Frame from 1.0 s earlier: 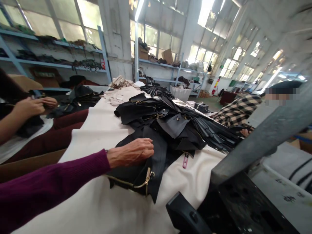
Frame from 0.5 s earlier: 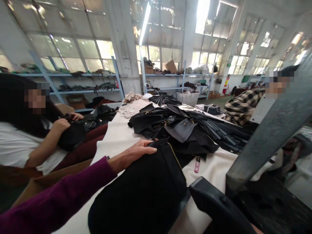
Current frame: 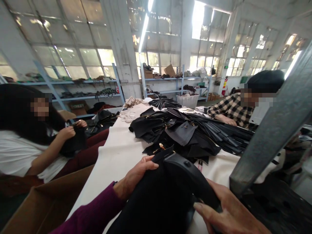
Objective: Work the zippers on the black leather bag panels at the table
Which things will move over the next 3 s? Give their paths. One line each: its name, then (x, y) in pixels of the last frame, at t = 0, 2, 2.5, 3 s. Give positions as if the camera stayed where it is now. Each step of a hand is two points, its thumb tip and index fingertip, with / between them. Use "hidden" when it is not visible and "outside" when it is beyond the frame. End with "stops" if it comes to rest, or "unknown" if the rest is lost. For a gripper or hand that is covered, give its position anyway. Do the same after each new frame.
black handheld tool: (193, 181) hidden (246, 218) outside
black zippered bag panel: (151, 201) (161, 180) (171, 187) (171, 185)
left hand: (159, 166)/(164, 160) (145, 158)/(146, 158) (168, 171)/(171, 159) (186, 206)/(195, 196)

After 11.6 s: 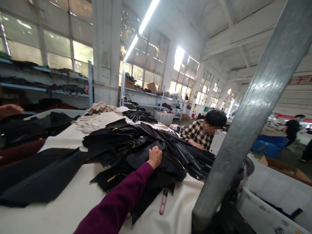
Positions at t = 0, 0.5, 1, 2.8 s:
black zippered bag panel: (154, 161) (151, 201) outside outside
left hand: (163, 154)/(162, 154) (143, 169)/(144, 171) (119, 220)/(130, 201) (163, 203)/(163, 197)

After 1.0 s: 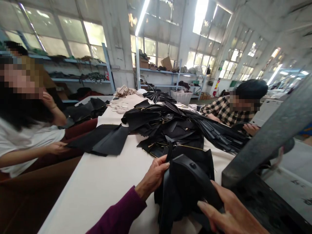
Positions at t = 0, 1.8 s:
black handheld tool: (196, 180) (229, 197)
left hand: (173, 165)/(178, 156) (202, 161)/(199, 158)
right hand: (198, 199)/(201, 201) (238, 216)/(234, 208)

